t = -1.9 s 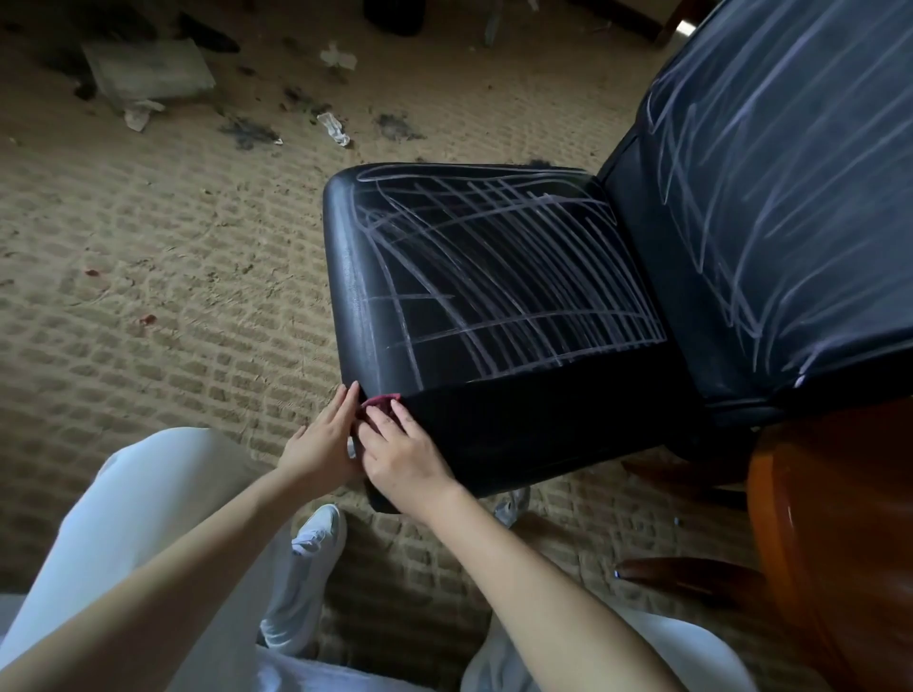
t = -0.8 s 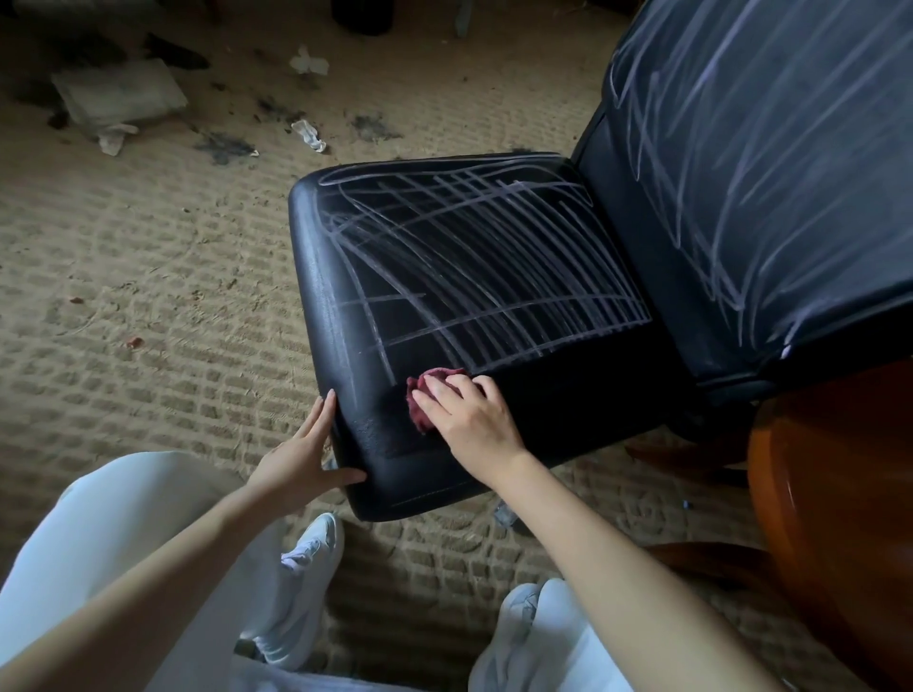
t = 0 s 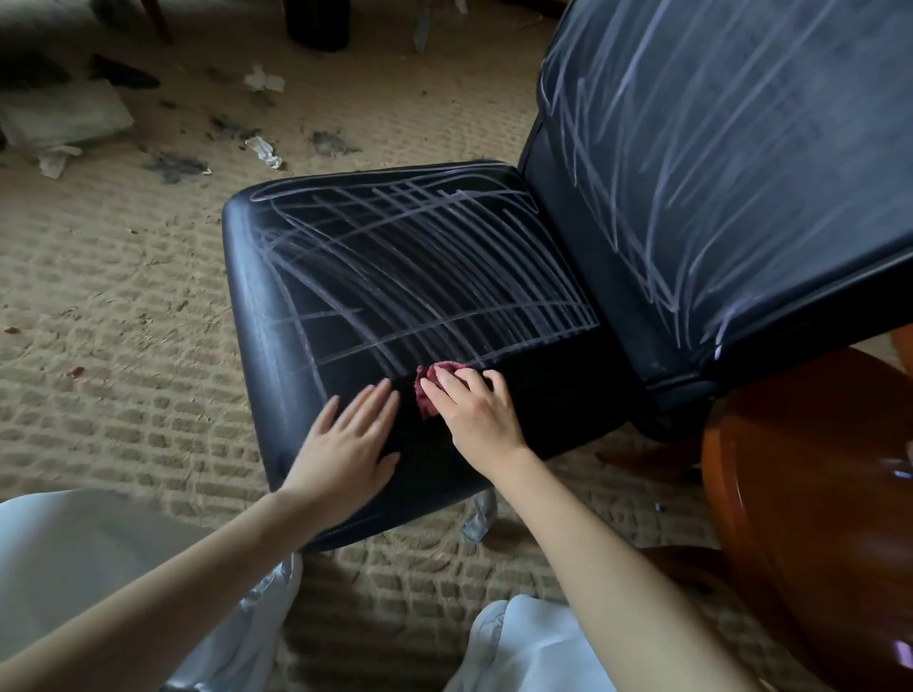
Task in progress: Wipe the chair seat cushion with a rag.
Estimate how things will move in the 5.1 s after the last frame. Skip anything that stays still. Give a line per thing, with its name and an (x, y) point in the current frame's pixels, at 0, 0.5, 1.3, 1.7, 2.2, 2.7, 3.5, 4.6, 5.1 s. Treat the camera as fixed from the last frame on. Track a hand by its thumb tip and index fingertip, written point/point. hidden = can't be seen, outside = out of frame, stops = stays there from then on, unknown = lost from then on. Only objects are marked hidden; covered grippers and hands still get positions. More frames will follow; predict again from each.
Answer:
dark red rag: (434, 384) (475, 366) (529, 344) (557, 333) (583, 319) (583, 311) (535, 320) (443, 359) (398, 375)
left hand: (393, 446)/(386, 389) (453, 443)/(448, 406) (465, 416)/(464, 401) (460, 417)/(466, 399) (457, 417)/(463, 400) (459, 410)/(460, 399) (452, 428)/(458, 405) (304, 444)/(255, 375) (300, 456)/(256, 385)
right hand: (456, 404)/(432, 384) (493, 390)/(473, 363) (551, 381)/(530, 343) (575, 358)/(557, 316) (598, 340)/(593, 305) (593, 332)/(590, 296) (536, 346)/(531, 306) (448, 411)/(440, 367) (398, 428)/(390, 385)

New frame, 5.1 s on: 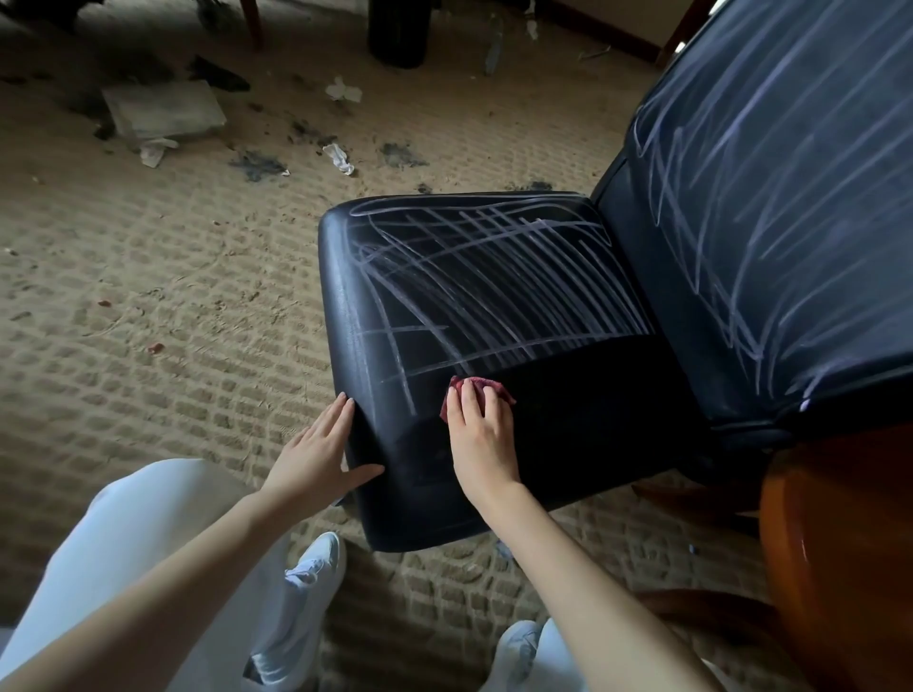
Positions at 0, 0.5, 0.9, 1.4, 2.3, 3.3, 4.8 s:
dark red rag: (475, 391) (395, 398) (388, 394) (427, 374) (533, 347) (632, 329) (539, 325)
left hand: (384, 457)/(347, 385) (378, 458)/(348, 386) (384, 461)/(349, 386) (383, 463)/(349, 388) (499, 409)/(484, 388) (510, 404)/(505, 378) (438, 380)/(410, 350)
right hand: (470, 441)/(466, 399) (383, 439)/(380, 426) (382, 443)/(376, 420) (445, 400)/(420, 384) (549, 367)/(529, 329) (648, 351)/(639, 310) (528, 358)/(521, 314)

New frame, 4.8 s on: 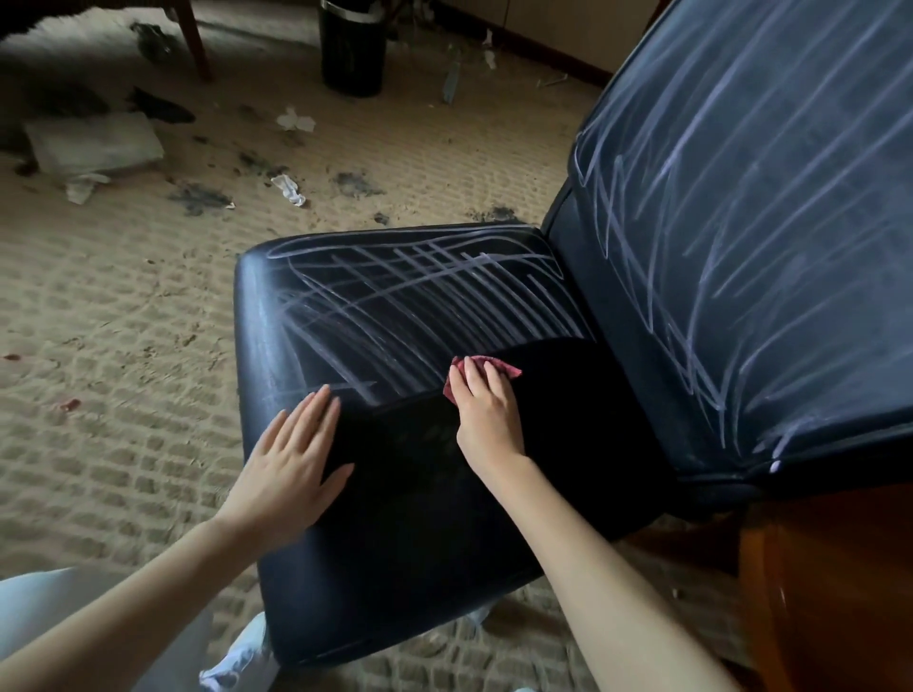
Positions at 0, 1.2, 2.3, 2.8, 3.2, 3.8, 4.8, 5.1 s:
dark red rag: (479, 372) (273, 405) (430, 364) (464, 355) (504, 343) (579, 329) (500, 320) (469, 329)
left hand: (352, 451)/(326, 411) (296, 486)/(242, 417) (341, 444)/(296, 374) (426, 442)/(423, 396) (436, 421)/(432, 386) (433, 423)/(435, 387) (431, 433)/(435, 394) (402, 393)/(400, 365)
right hand: (468, 410)/(458, 360) (266, 460)/(267, 451) (454, 385)/(417, 342) (491, 373)/(453, 338) (532, 361)/(495, 323) (602, 348)/(580, 311) (488, 338)/(488, 298) (460, 347)/(459, 305)

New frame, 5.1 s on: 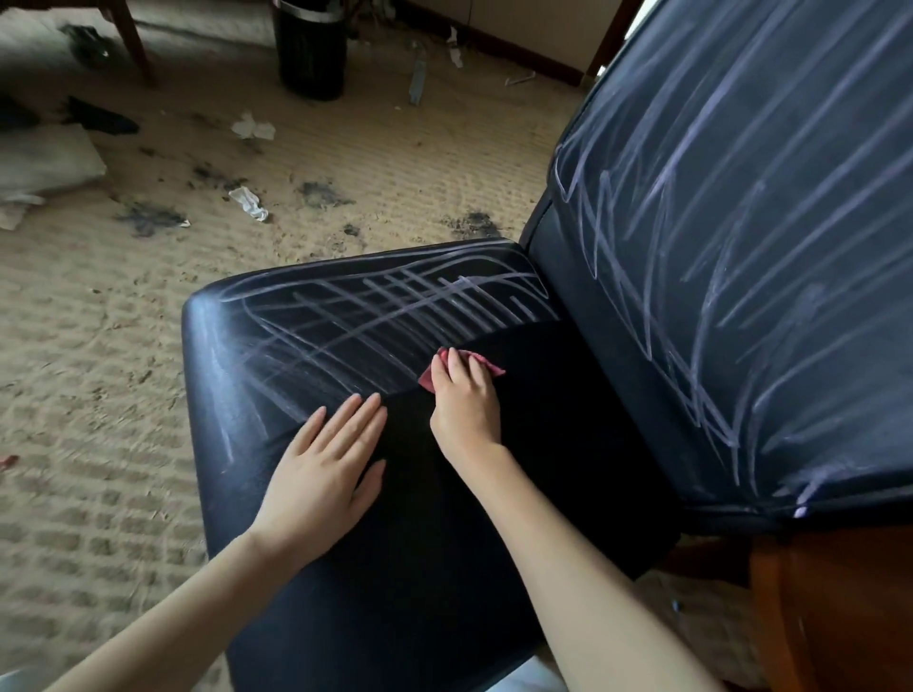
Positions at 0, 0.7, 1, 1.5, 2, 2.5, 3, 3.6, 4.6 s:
dark red rag: (456, 365) (314, 407) (255, 416) (224, 409) (295, 373) (389, 360) (458, 343) (547, 314) (461, 417)
black leather chair with chalk marks: (514, 408) (514, 408) (514, 408) (514, 408) (514, 408) (514, 408) (514, 408) (514, 408) (514, 375)
left hand: (388, 454)/(383, 414) (213, 459)/(202, 420) (186, 465)/(178, 428) (182, 466)/(176, 429) (289, 466)/(294, 418) (363, 447)/(366, 413) (363, 431)/(371, 406) (376, 420)/(383, 392) (405, 456)/(394, 422)
right hand: (448, 386)/(444, 340) (291, 469)/(294, 433) (239, 467)/(247, 457) (215, 456)/(222, 460) (308, 401)/(289, 389) (409, 374)/(376, 338) (480, 353)/(448, 320) (568, 332)/(547, 301) (467, 381)/(469, 413)

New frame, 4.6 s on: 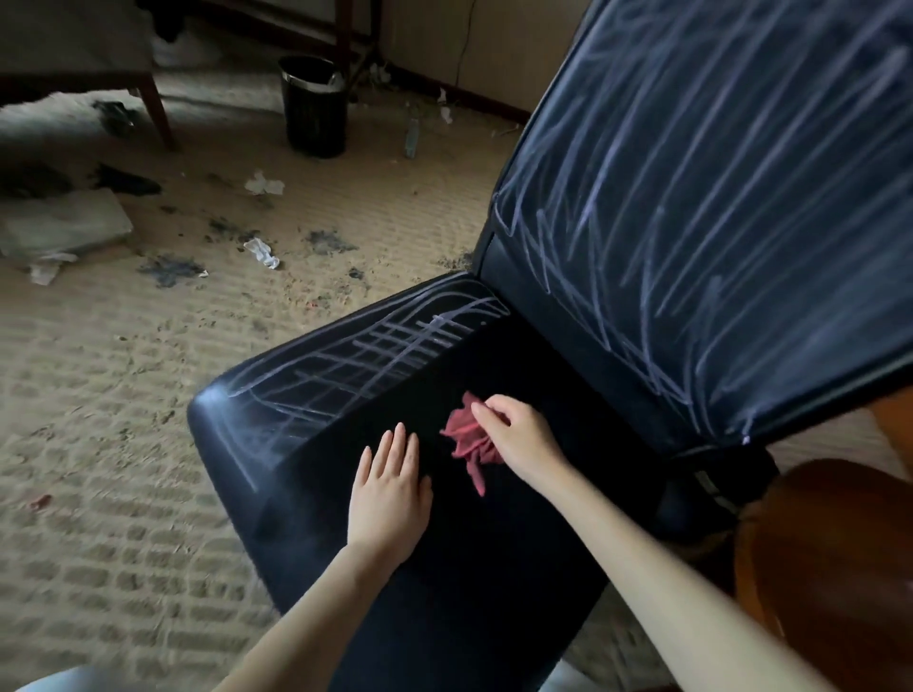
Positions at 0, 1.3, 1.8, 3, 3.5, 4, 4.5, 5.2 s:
dark red rag: (471, 437) (373, 575) (658, 598) (468, 631) (541, 558) (551, 573) (533, 608) (538, 562)
black leather chair with chalk marks: (514, 399) (475, 458) (474, 407) (482, 388) (458, 390) (443, 409) (435, 408) (433, 397)
left hand: (423, 472)/(411, 445) (341, 527)/(367, 535) (455, 604)/(456, 537) (439, 609)/(469, 530) (485, 620)/(501, 541) (366, 685)/(307, 596) outside/(321, 642) outside/(309, 633)
right hand: (474, 406)/(477, 432) (349, 550)/(378, 500) (662, 579)/(680, 559) (483, 635)/(477, 643) (553, 577)/(555, 570) (539, 615)/(549, 569) (532, 624)/(532, 593) (535, 575)/(537, 539)

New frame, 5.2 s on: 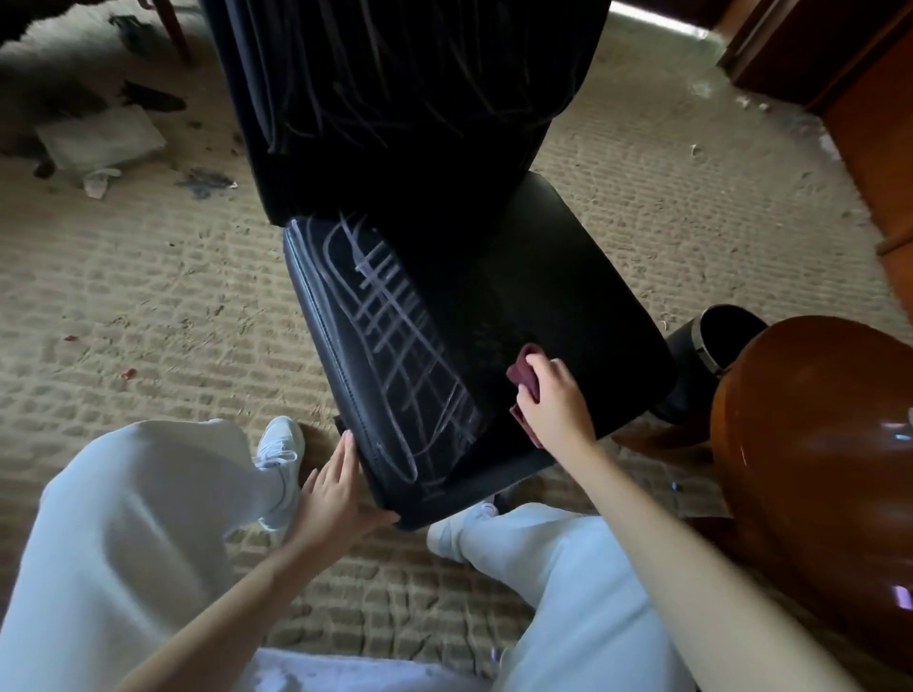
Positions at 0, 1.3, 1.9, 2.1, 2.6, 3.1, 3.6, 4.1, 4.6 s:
dark red rag: (526, 377) (487, 375) (385, 503) (481, 402) (436, 409) (433, 451) (439, 382) (389, 451) (436, 360)
right hand: (524, 386)/(527, 360) (498, 393)/(488, 379) (415, 516)/(398, 512) (493, 392)/(478, 375) (452, 449)/(437, 429) (447, 433)/(435, 427) (454, 414)/(440, 396) (397, 464)/(387, 456) (449, 379)/(433, 366)

